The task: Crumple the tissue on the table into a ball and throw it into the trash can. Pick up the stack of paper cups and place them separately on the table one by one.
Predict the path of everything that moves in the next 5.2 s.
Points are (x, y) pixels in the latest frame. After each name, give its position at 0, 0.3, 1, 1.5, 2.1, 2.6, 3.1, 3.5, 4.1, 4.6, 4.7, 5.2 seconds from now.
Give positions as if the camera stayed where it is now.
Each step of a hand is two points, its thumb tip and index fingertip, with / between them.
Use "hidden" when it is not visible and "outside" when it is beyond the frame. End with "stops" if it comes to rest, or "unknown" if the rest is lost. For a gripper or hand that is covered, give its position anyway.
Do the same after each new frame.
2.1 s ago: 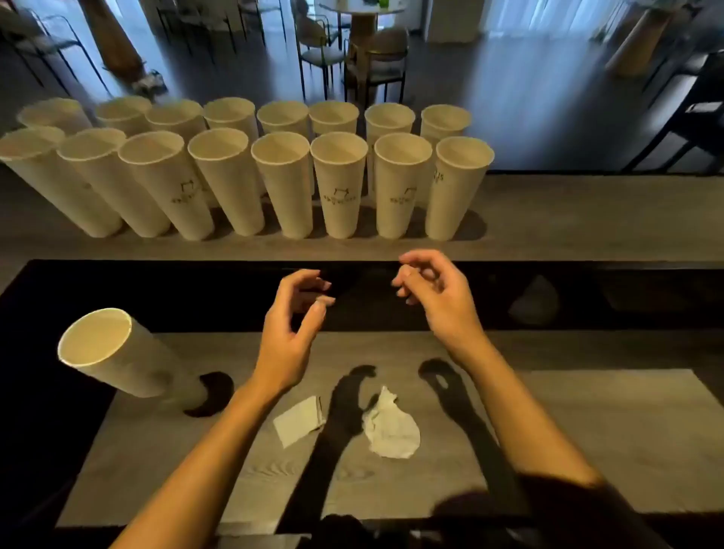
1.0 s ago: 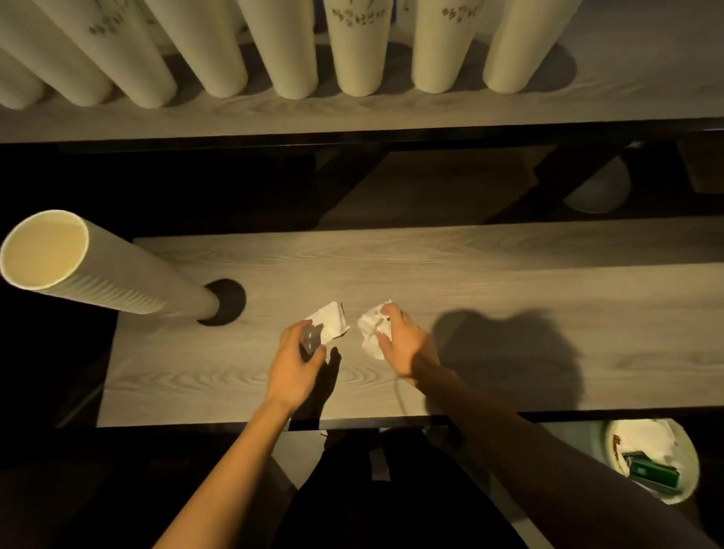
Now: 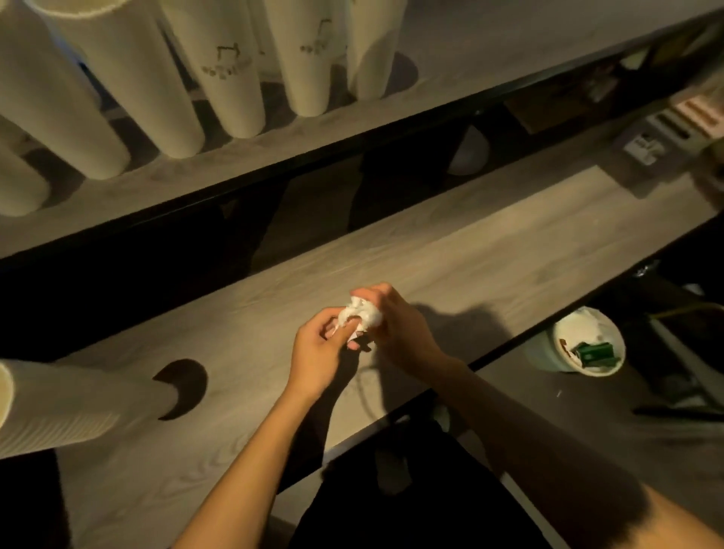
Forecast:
crumpled white tissue: (361, 314) (478, 293) (700, 341) (630, 351) hidden hidden hidden hidden hidden hidden hidden hidden
folded white tissue: (355, 316) (464, 295) (693, 342) (627, 352) hidden hidden hidden hidden hidden hidden hidden hidden
stack of white paper cups: (74, 405) (74, 405) (74, 405) (74, 405) (74, 405) (74, 405) (74, 405) (74, 405) (74, 405) (74, 405) (74, 405) (58, 405)
left hand: (354, 324)/(361, 317) (459, 299)/(470, 291) (662, 321)/(664, 319) (618, 340)/(618, 337) (589, 335)/(587, 332) (638, 326)/(634, 328) outside (721, 177)/(690, 170) (348, 113)/(339, 92) (109, 245)/(42, 211) (49, 314)/outside (60, 412)/outside
right hand: (355, 323)/(355, 288) (459, 302)/(455, 275) (703, 348)/(693, 342) (622, 354)/(626, 349) (572, 345)/(571, 346) (640, 332)/(634, 336) outside outside (392, 60)/(386, 66) (39, 117)/(23, 105) outside outside

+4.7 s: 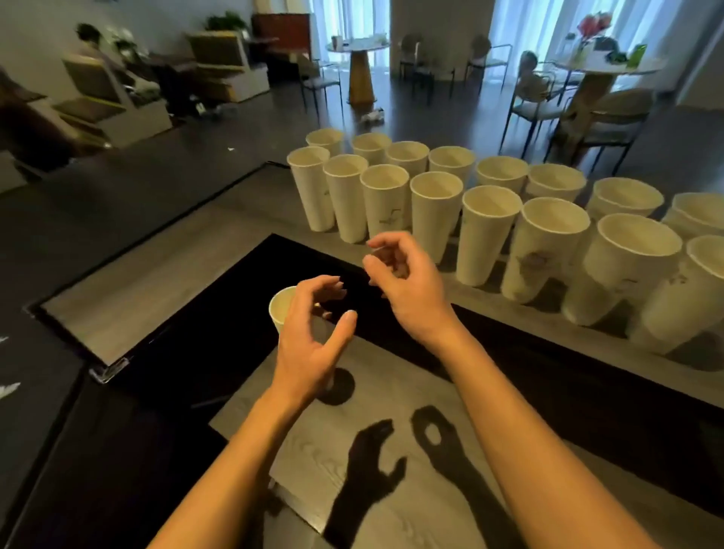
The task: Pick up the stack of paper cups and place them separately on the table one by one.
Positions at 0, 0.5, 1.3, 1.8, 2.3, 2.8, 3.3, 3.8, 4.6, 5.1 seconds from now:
stack of white paper cups: (285, 311) (276, 323) (277, 299) (278, 279) (246, 251) (234, 216) (237, 202) (244, 192) (228, 187) (233, 180)
white paper cup: hidden hidden hidden (311, 232) (275, 187) (287, 58) (305, 91) (311, 135) stops
white paper cup: hidden hidden hidden hidden hidden hidden hidden hidden (258, 138) (278, 117)
left hand: (355, 308)/(342, 278) (305, 339)/(261, 292) (311, 312)/(304, 271) (310, 268)/(315, 245) (273, 232)/(280, 216) (259, 195)/(270, 187) (254, 185)/(271, 182) (258, 181)/(274, 178) (252, 161)/(269, 161) (264, 143)/(283, 152)
right hand: (367, 257)/(368, 246) (275, 307)/(282, 282) (281, 286)/(303, 258) (299, 246)/(304, 256) (257, 195)/(267, 197) outside/(290, 15) (292, 65)/(301, 76) (296, 133)/(310, 145) (253, 142)/(257, 155) (274, 108)/(282, 126)

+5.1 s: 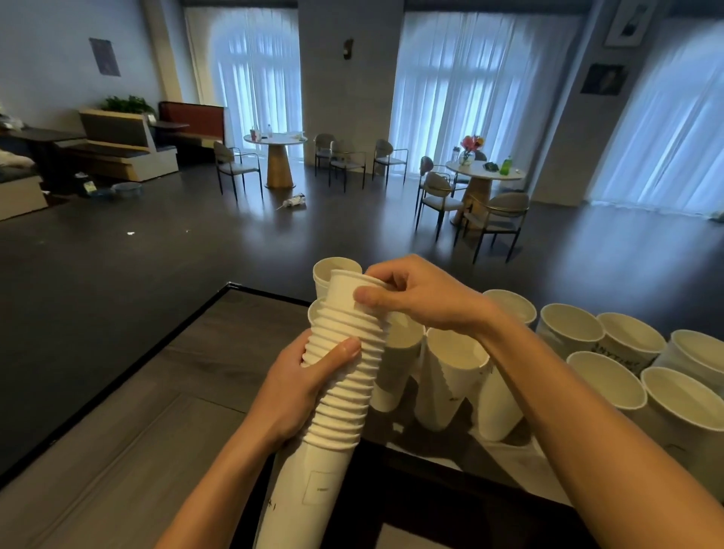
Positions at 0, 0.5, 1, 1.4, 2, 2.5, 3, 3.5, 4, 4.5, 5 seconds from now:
stack of white paper cups: (327, 430) (354, 417) (364, 403) (365, 411) (395, 449) (430, 456) (427, 439) (426, 434) (431, 456) (473, 480) (502, 484)
white paper cup: (354, 292) (427, 229) (402, 275) (399, 281) (402, 287) stops
white paper cup: hidden hidden hidden hidden (406, 316) (465, 295) (481, 261) (446, 293) (449, 300) (455, 300) (455, 300)
white paper cup: hidden hidden hidden hidden hidden hidden hidden hidden hidden (477, 339) (546, 280)
left hand: (355, 344)/(356, 336) (375, 332)/(380, 327) (388, 315)/(388, 322) (387, 326)/(388, 326) (426, 350)/(430, 336) (471, 348)/(454, 346) (456, 341)/(454, 338) (451, 341)/(449, 339) (456, 357)/(456, 351) (520, 369)/(502, 362) (546, 374)/(519, 376)
right hand: (355, 285)/(359, 303) (453, 192)/(450, 197) (395, 276)/(394, 274) (389, 292)/(395, 302) (423, 326)/(416, 343) (489, 267)/(480, 281) (491, 241)/(487, 247) (438, 298)/(445, 310) (448, 288)/(451, 292) (497, 351)/(497, 366) (607, 228)/(596, 233)

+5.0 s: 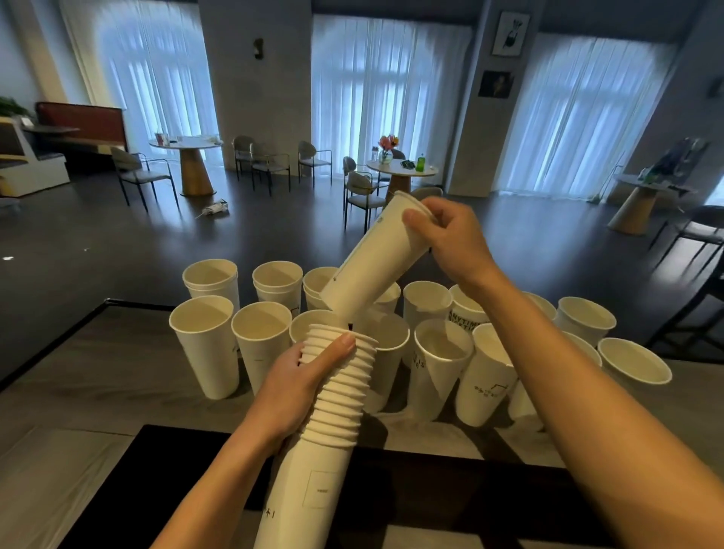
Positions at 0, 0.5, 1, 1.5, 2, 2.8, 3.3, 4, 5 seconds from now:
stack of white paper cups: (322, 439) (324, 433) (320, 434) (337, 445) (374, 445) (393, 440) (394, 436) (392, 415) (464, 415)
white paper cup: (377, 258) (378, 270) (366, 287) (373, 289) stops
white paper cup: hidden hidden hidden hidden (375, 327) (389, 318) (455, 236) (425, 289) (431, 292)
left hand: (350, 337)/(351, 344) (354, 335)/(354, 342) (341, 337)/(350, 338) (367, 327)/(369, 334) (398, 337)/(403, 337) (413, 355)/(407, 334) (418, 350)/(412, 334) (412, 338)/(410, 326) (514, 318)/(504, 318)
right hand: (405, 207)/(401, 213) (367, 263)/(367, 260) (354, 297)/(367, 312) (366, 291)/(361, 307) (387, 332)/(384, 340) (388, 319)/(393, 338) (498, 192)/(489, 198) (420, 290)/(426, 307) (527, 313)/(501, 303)

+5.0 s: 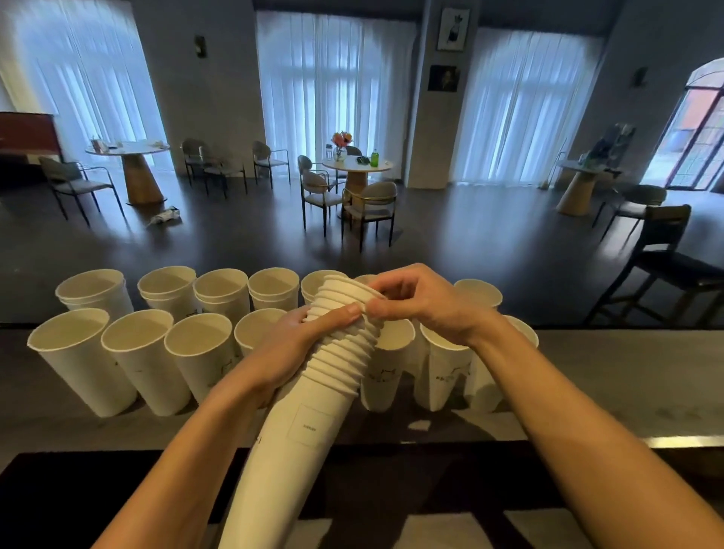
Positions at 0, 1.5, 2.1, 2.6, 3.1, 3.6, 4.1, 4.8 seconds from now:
stack of white paper cups: (308, 410) (326, 392) (339, 410) (364, 415) (393, 403) (401, 400) (399, 401) (412, 415)
white paper cup: (353, 288) (368, 284) (378, 287) stops
white paper cup: hidden hidden (351, 300) (388, 296) (455, 250) (428, 279) (425, 287) (425, 291)
left hand: (353, 309)/(359, 310) (353, 296)/(359, 313) (363, 307)/(374, 312) (402, 315)/(398, 323) (427, 304)/(422, 321) (433, 304)/(428, 318) (426, 305)/(425, 320) (443, 304)/(441, 325)
right hand: (367, 303)/(353, 296) (363, 294)/(365, 301) (368, 294)/(359, 315) (405, 300)/(399, 309) (489, 219)/(481, 227) (426, 281)/(423, 287) (415, 294)/(422, 303) (446, 321)/(429, 319)

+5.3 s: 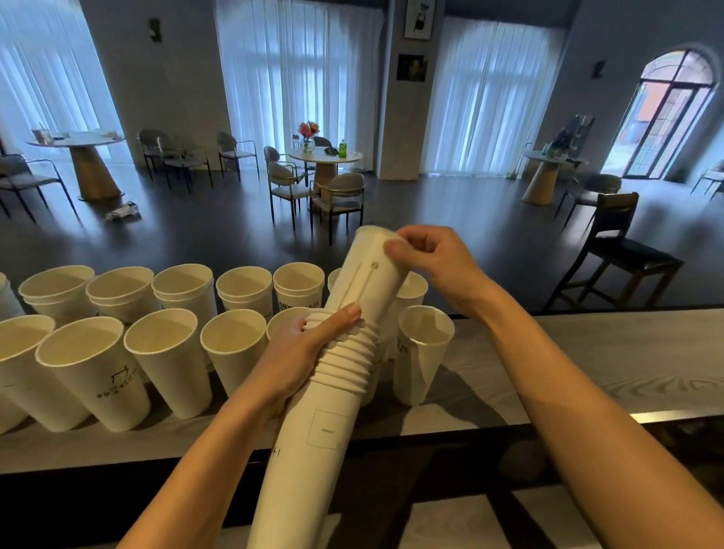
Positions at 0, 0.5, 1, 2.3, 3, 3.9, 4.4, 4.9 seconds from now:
stack of white paper cups: (313, 424) (358, 411) (385, 401) (349, 444) (357, 448) (366, 470) (382, 453) (349, 467)
white paper cup: (368, 275) (425, 244) (422, 258) (419, 289) stops
white paper cup: hidden hidden hidden (371, 331) (396, 333) (479, 276) (439, 322) (432, 367)
left hand: (360, 303)/(355, 325) (393, 297)/(395, 321) (413, 292)/(413, 316) (368, 312)/(372, 328) (398, 373)/(388, 339) (413, 374)/(381, 353) (419, 365)/(398, 337) (385, 379)/(370, 358)
right hand: (386, 244)/(383, 251) (462, 214)/(460, 219) (418, 248)/(415, 244) (367, 338)/(362, 349) (402, 349)/(394, 355) (491, 250)/(489, 256) (424, 322)/(424, 326) (408, 317)/(404, 311)

